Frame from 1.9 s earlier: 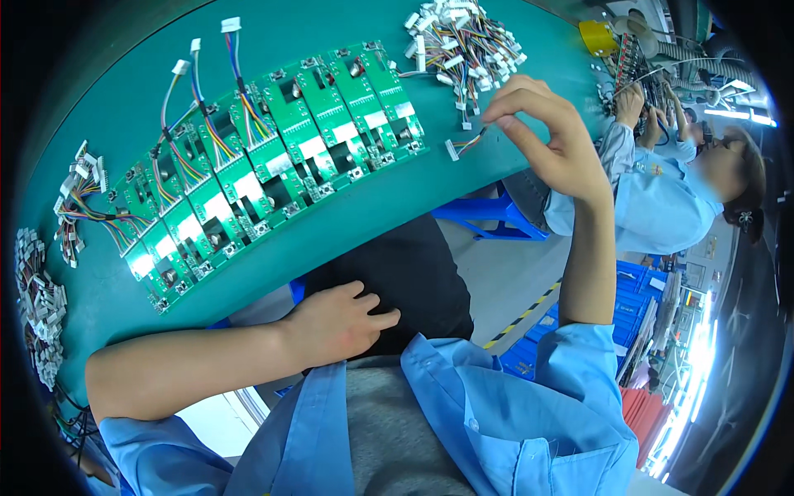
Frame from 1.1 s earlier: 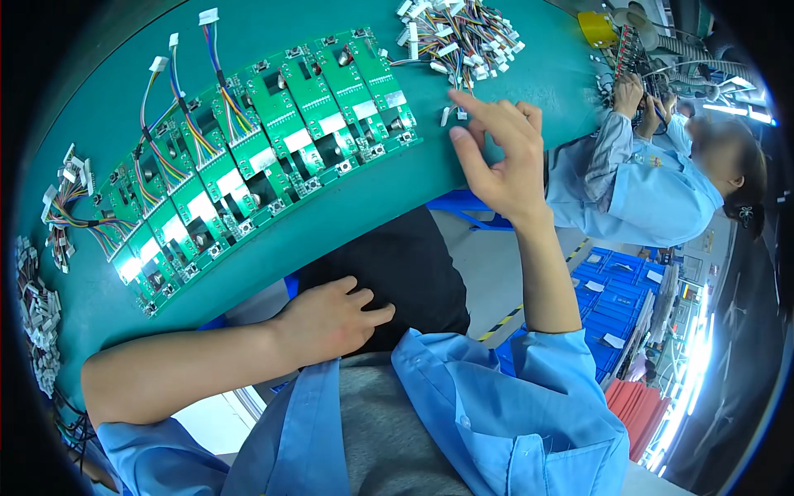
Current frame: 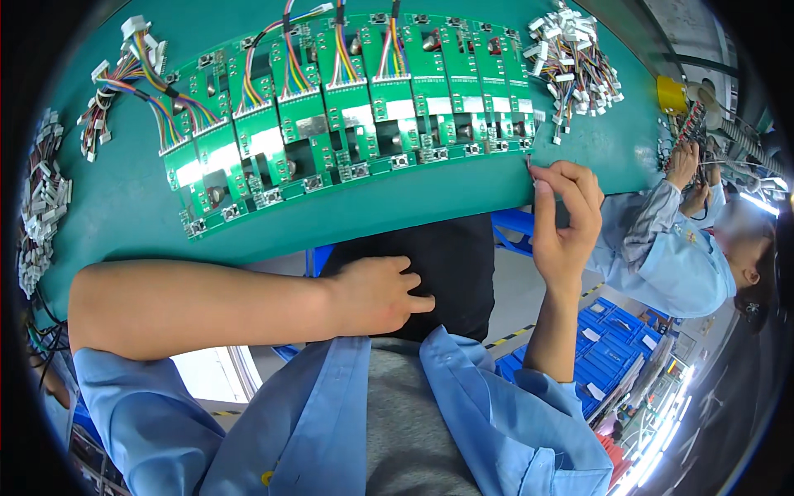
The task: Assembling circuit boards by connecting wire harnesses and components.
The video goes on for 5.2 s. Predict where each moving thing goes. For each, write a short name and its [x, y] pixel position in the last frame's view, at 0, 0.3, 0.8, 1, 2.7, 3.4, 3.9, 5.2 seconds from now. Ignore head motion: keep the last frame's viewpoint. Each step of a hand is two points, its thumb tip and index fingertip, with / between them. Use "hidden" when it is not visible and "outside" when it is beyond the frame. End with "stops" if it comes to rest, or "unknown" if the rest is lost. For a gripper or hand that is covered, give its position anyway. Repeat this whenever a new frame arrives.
multicolored wire harness with white connectors: [531, 155] [539, 146] [530, 163] [526, 165] [485, 48] [469, 95] hidden [463, 105]
right hand: [533, 190]/[533, 180] [542, 193]/[545, 181] [537, 199]/[544, 186] [532, 208]/[533, 197] [443, 65]/[450, 71] [451, 85]/[462, 88] [460, 79]/[473, 72] [442, 77]/[458, 79]

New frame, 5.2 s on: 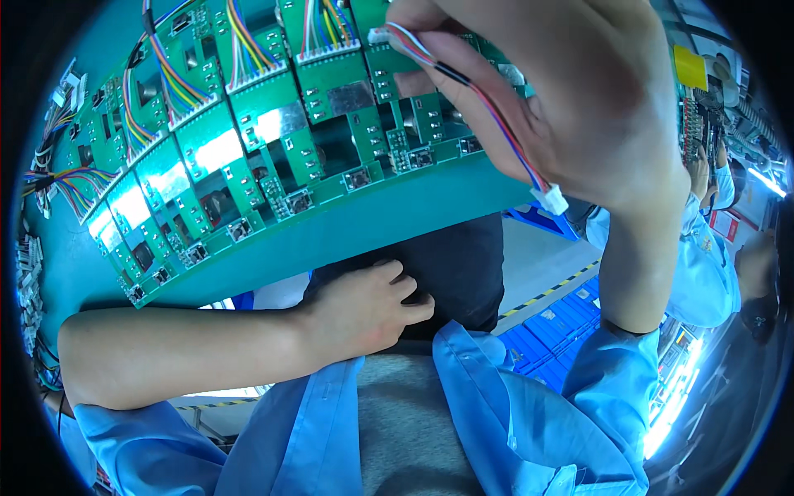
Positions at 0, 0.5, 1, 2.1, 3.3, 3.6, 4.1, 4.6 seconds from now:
multicolored wire harness with white connectors: [457, 77] [459, 67] [465, 58] [446, 58] outside outside outside outside
right hand: [419, 34]/[444, 35] [383, 55]/[393, 57] [356, 61]/[356, 67] [420, 31]/[427, 39] [386, 27]/outside [368, 11]/outside [603, 96]/[612, 90] [607, 99]/[619, 89]

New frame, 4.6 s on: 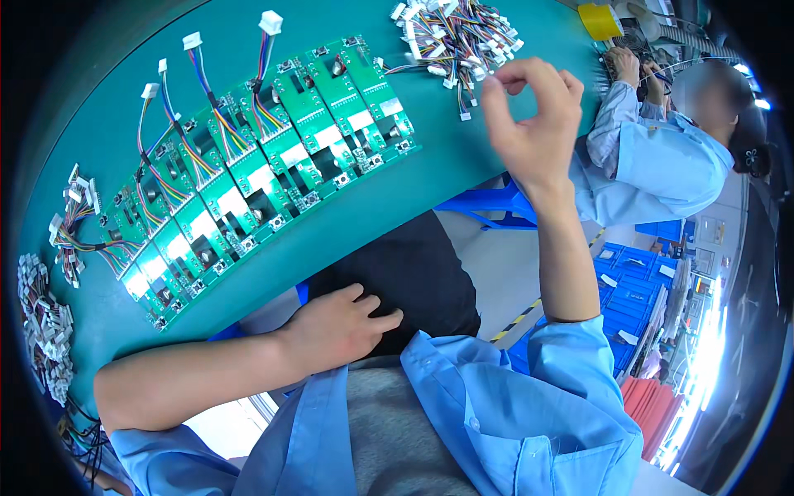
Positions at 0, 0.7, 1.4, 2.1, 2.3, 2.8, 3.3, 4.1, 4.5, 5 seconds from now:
multicolored wire harness with white connectors: hidden [437, 125] [449, 167] [504, 48] [551, 88] [582, 11] [343, 46] [329, 52] [317, 76] [361, 87]
right hand: [486, 89]/[493, 75] [470, 102]/[471, 89] [479, 186]/[480, 184] [528, 81]/[537, 76] [549, 69]/[557, 64] [550, 47]/[546, 34] [328, 102]/[338, 105] [327, 103]/[342, 106] [324, 105]/[334, 107] [332, 107]/[329, 107]

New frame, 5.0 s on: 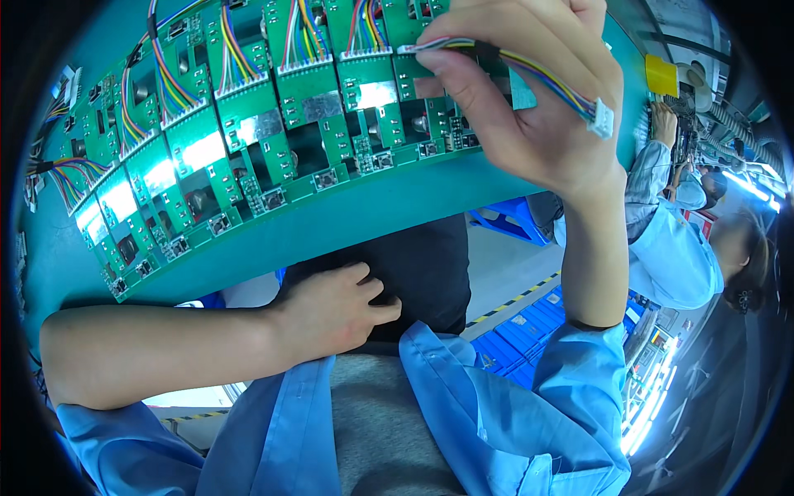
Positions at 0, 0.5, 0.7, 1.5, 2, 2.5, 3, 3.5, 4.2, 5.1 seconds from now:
multicolored wire harness with white connectors: [486, 50] [490, 14] [476, 35] [477, 47] [471, 33] [464, 29] [488, 26] [474, 56] [481, 9] [443, 47]
left hand: [344, 312]/[350, 314] [345, 310]/[352, 311] [342, 309]/[349, 311] [341, 308]/[347, 311] [338, 310]/[346, 312] [337, 309]/[343, 311] [337, 310]/[343, 312] [337, 309]/[343, 311] [356, 313]/[363, 308] [337, 52]/[333, 33]
right hand: [435, 55]/[435, 54] [434, 45]/[431, 43] [429, 50]/[425, 48] [426, 54]/[421, 46] [426, 56]/[424, 46] [437, 61]/[442, 46] [444, 59]/[440, 63] [456, 50]/[449, 55] [463, 51]/[468, 49] [433, 47]/[430, 55]

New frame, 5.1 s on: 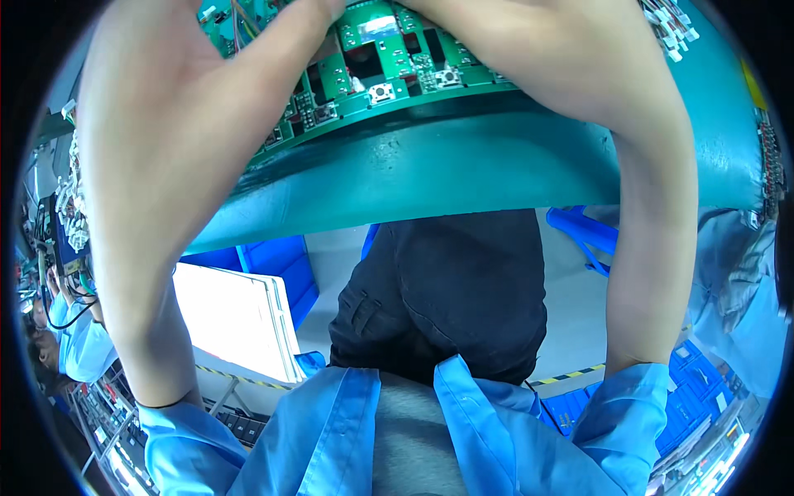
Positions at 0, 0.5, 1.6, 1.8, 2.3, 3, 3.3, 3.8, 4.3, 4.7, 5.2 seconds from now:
multicolored wire harness with white connectors: outside [354, 1] outside stops
multicolored wire harness with white connectors: hidden hidden [552, 96] [603, 58] [523, 90] [601, 96] outside outside hidden hidden hidden
left hand: [304, 23]/[297, 9] [322, 22]/[323, 17] outside outside [342, 14]/outside [291, 21]/outside [269, 43]/[286, 4] [272, 85]/[281, 10] [344, 165]/[306, 46] [342, 182]/[302, 54] [362, 184]/outside
right hand: outside/[426, 7] [408, 19]/[420, 34] [576, 104]/[575, 90] [580, 95]/[574, 78] [548, 134]/[549, 120] [566, 142]/[569, 142] [527, 19]/[519, 3] [521, 22]/[506, 4] outside/[436, 0] outside/[477, 5] outside/[480, 0]

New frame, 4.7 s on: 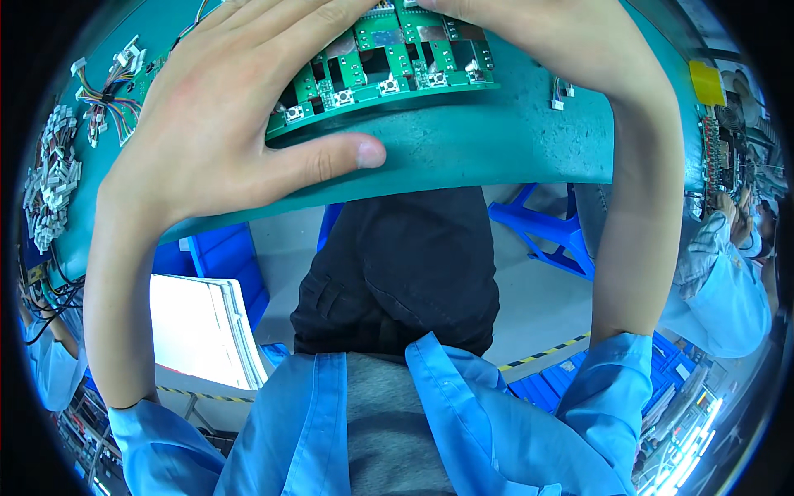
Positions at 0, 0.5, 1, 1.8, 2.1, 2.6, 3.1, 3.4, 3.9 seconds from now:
multicolored wire harness with white connectors: hidden hidden hidden outside [438, 17] outside outside outside outside
left hand: [332, 164]/[296, 45] [360, 162]/outside [350, 170]/[341, 14] [367, 150]/[341, 59] [390, 167]/[411, 7] [376, 146]/[390, 9] unknown
right hand: [456, 2]/[468, 22] [458, 2]/[471, 17] [444, 6]/[457, 21] [444, 17]/[452, 19] [431, 15]/[439, 12] [431, 16]/[431, 11] [459, 5]/[464, 3] [455, 4]/[463, 2] [431, 16]/[442, 23]

